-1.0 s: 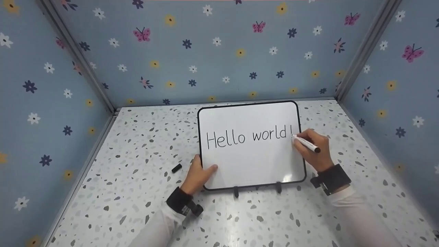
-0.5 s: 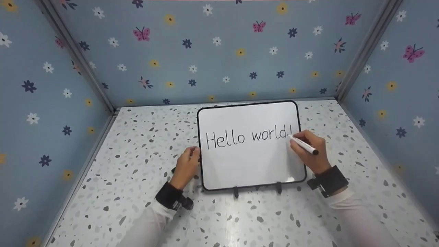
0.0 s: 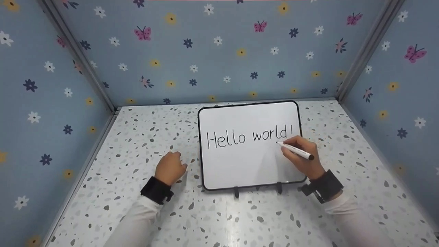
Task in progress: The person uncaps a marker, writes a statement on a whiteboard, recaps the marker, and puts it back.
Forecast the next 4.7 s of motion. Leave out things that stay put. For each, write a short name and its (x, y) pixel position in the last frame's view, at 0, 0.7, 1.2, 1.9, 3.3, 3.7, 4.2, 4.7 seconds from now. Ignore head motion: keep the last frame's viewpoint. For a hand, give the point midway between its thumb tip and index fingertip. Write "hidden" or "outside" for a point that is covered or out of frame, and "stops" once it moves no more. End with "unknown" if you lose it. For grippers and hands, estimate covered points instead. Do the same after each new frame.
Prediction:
white marker pen: (296, 150) (283, 165) (277, 171) (267, 170) (262, 177) (259, 180) stops
black marker cap: (177, 168) (180, 166) (182, 163) (230, 169) (243, 177) (245, 181) stops
left hand: (178, 159) (174, 166) (176, 162) (227, 168) (241, 176) (241, 179) stops
right hand: (278, 143) (266, 162) (262, 169) (262, 168) (254, 176) (251, 180) stops

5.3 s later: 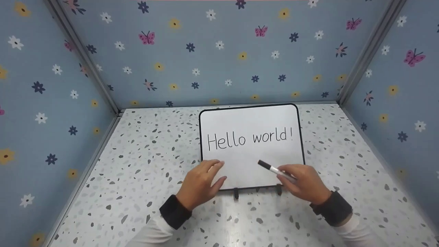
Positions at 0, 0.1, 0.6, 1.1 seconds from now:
white marker pen: (279, 172) (288, 169) (326, 158) (334, 170)
black marker cap: (264, 165) (274, 158) (320, 144) (331, 160)
left hand: (221, 167) (213, 163) (186, 155) (181, 156)
right hand: (272, 171) (281, 166) (319, 156) (329, 172)

